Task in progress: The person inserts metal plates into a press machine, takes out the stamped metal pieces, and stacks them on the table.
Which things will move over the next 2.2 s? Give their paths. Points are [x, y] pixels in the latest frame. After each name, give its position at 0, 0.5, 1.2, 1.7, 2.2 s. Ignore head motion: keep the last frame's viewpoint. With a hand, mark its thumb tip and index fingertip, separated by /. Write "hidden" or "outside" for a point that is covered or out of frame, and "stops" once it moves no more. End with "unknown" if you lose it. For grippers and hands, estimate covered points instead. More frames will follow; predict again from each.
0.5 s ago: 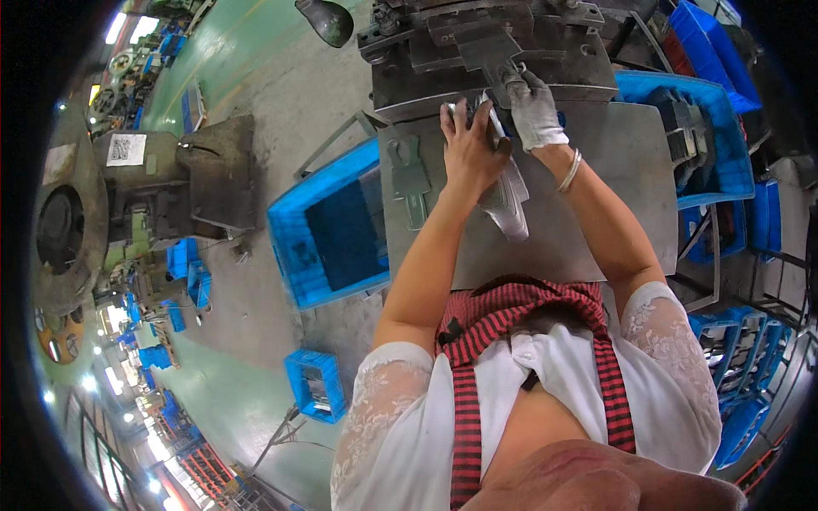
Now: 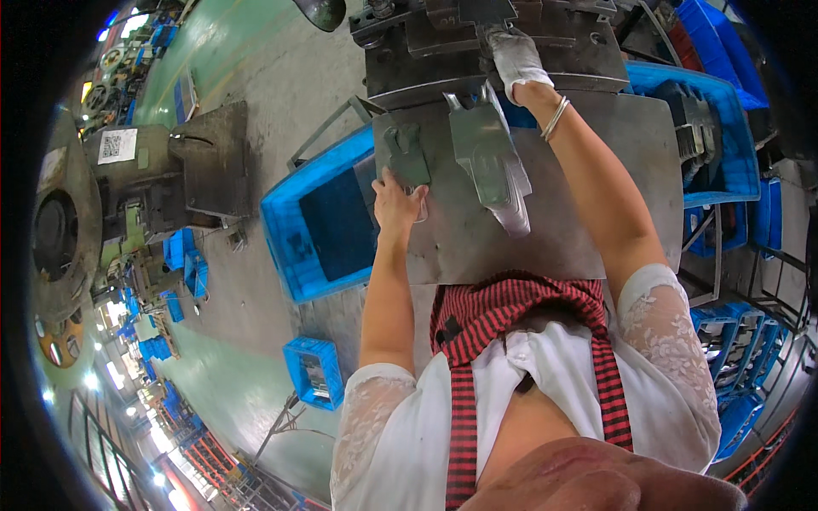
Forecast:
flat metal plate: [486, 10] [498, 15] [501, 19] [491, 10] [499, 15]
stamped metal plate with forked end: [408, 161] [387, 132] [404, 145] [410, 157] [390, 157]
left hand: [427, 189]/[386, 167] [372, 145]/[385, 156] [432, 154]/[393, 130] [416, 180]/[381, 145] [380, 175]/[365, 175]

